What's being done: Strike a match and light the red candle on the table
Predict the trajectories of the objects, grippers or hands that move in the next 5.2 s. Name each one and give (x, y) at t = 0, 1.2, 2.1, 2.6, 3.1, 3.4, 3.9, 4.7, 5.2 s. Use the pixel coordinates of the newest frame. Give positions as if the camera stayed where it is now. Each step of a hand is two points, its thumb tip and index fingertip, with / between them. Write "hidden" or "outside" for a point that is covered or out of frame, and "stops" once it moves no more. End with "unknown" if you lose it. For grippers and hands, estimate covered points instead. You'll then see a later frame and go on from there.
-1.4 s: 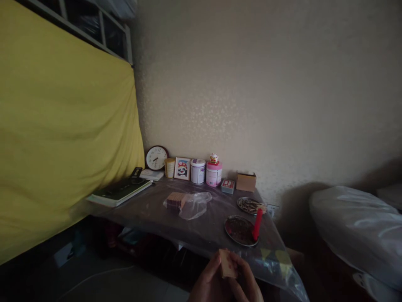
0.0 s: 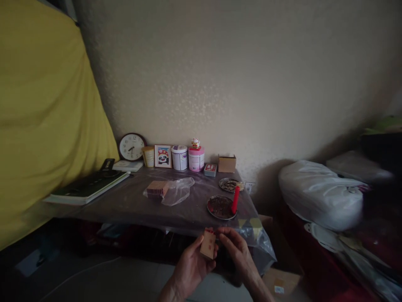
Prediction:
small brown matchbox: (208, 244) (208, 253) (208, 254) (208, 255) (208, 255) (207, 255) (206, 253) (204, 250) (206, 245)
wooden matchstick: hidden hidden hidden hidden hidden (215, 245) (216, 244) (215, 238) (222, 236)
left hand: (203, 236)/(213, 236) (206, 241)/(215, 247) (206, 241)/(215, 248) (206, 242)/(215, 246) (206, 242)/(215, 245) (205, 243)/(214, 246) (204, 242)/(215, 241) (201, 240)/(212, 237) (201, 238)/(208, 228)
right hand: (221, 235)/(218, 234) (219, 242)/(214, 245) (219, 245)/(215, 250) (219, 245)/(216, 251) (221, 247)/(217, 252) (221, 247)/(218, 251) (225, 244)/(220, 247) (224, 242)/(219, 244) (225, 240)/(226, 243)

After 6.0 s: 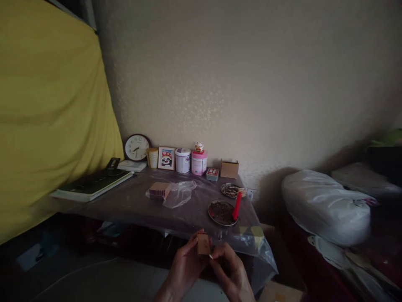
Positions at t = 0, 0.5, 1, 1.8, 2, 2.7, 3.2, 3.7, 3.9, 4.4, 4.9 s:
small brown matchbox: (203, 244) (206, 247) (208, 247) (212, 244) (212, 245) (212, 245) stops
wooden matchstick: (211, 256) (212, 254) (215, 250) (220, 245) (219, 245) (219, 245) (219, 244) (222, 243) (228, 237) stops
left hand: (198, 238)/(202, 232) (201, 240)/(205, 237) (203, 240)/(205, 239) (210, 251)/(211, 236) (211, 251)/(211, 237) (210, 250)/(211, 237) (210, 250)/(212, 237) (211, 250)/(211, 238) (210, 249)/(212, 239) (210, 250)/(213, 243) (211, 252)/(214, 245)
right hand: (213, 259)/(213, 262) (213, 256)/(216, 260) (216, 254)/(217, 258) (219, 253)/(221, 254) (218, 253)/(220, 253) (218, 253)/(219, 255) (218, 253)/(221, 254) (221, 251)/(224, 252) (227, 246)/(227, 242) (228, 245)/(228, 232) (229, 242)/(230, 236)

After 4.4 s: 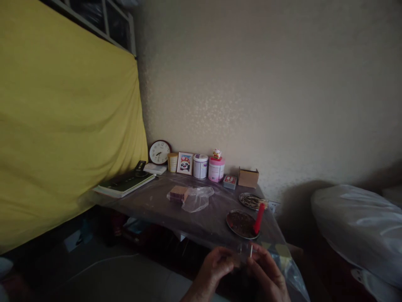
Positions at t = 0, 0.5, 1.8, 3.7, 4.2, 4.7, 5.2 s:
wooden matchstick: (251, 251) (254, 252) (244, 256) (241, 255) stops
left hand: (232, 263)/(233, 256) (233, 264)/(235, 258) (234, 262)/(236, 253) (231, 256)/(233, 254) (231, 255)/(233, 252) (230, 257)/(231, 249) (229, 254)/(230, 248)
right hand: (251, 261)/(249, 246) (252, 257)/(253, 251) (247, 263)/(245, 258) (247, 263)/(245, 258) (246, 263)/(244, 259) (246, 265)/(244, 259) (245, 262)/(242, 256)

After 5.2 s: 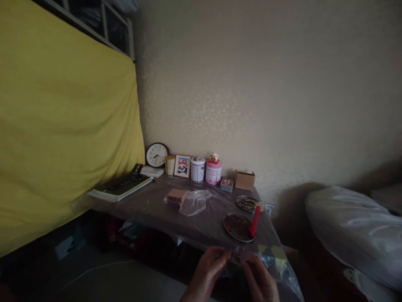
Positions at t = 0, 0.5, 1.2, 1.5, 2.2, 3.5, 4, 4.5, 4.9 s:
small brown matchbox: (227, 256) (222, 251) (219, 248) (219, 249) (218, 249) (219, 251) (219, 250) (221, 252) (217, 245)
wooden matchstick: (237, 258) (230, 250) (226, 246) (226, 246) (224, 248) (227, 250) (227, 249) (235, 252) (242, 242)
left hand: (225, 257)/(227, 251) (217, 251)/(221, 245) (213, 247)/(217, 241) (213, 247)/(217, 241) (214, 247)/(217, 242) (214, 248)/(218, 242) (215, 249)/(218, 242) (216, 249)/(218, 243) (213, 245)/(214, 240)
right hand: (241, 265)/(238, 258) (237, 255)/(233, 253) (232, 255)/(229, 250) (235, 254)/(230, 250) (236, 259)/(230, 255) (233, 255)/(230, 251) (236, 258)/(232, 251) (238, 257)/(233, 253) (251, 252)/(248, 249)

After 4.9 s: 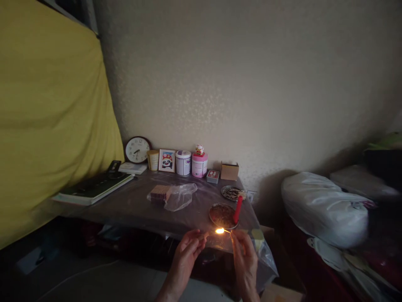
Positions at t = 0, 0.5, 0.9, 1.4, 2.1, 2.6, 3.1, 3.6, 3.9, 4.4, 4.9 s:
small brown matchbox: (202, 237) (189, 231) (189, 231) (190, 231) (189, 231) (190, 232) (191, 232) (191, 231) (191, 231) (193, 233) (193, 233)
wooden matchstick: (225, 231) (235, 229) (241, 226) (243, 225) (244, 225) (245, 225) (249, 223) (255, 203) (256, 193) (257, 199) (257, 200)
left hand: (197, 238)/(199, 232) (184, 231)/(187, 226) (183, 231)/(187, 226) (185, 232)/(188, 227) stops
right hand: (234, 238)/(232, 236) (242, 236)/(239, 233) (247, 231)/(244, 231) (251, 232)/(246, 231) unknown

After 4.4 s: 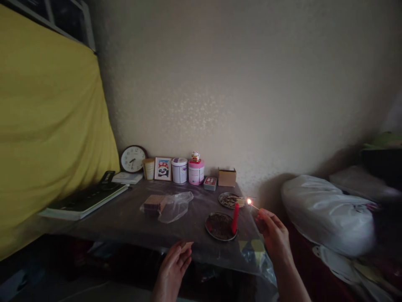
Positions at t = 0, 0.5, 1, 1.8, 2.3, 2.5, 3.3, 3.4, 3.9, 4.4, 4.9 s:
wooden matchstick: (254, 206) (254, 207) (251, 207) (250, 206) (249, 204) (248, 203) (245, 203) stops
right hand: (262, 213)/(263, 214) (261, 213)/(261, 215) (258, 213)/(259, 213) (257, 213)/(259, 213) (256, 209)/(256, 212) (255, 209)/(254, 211) (251, 208)/(250, 210) stops

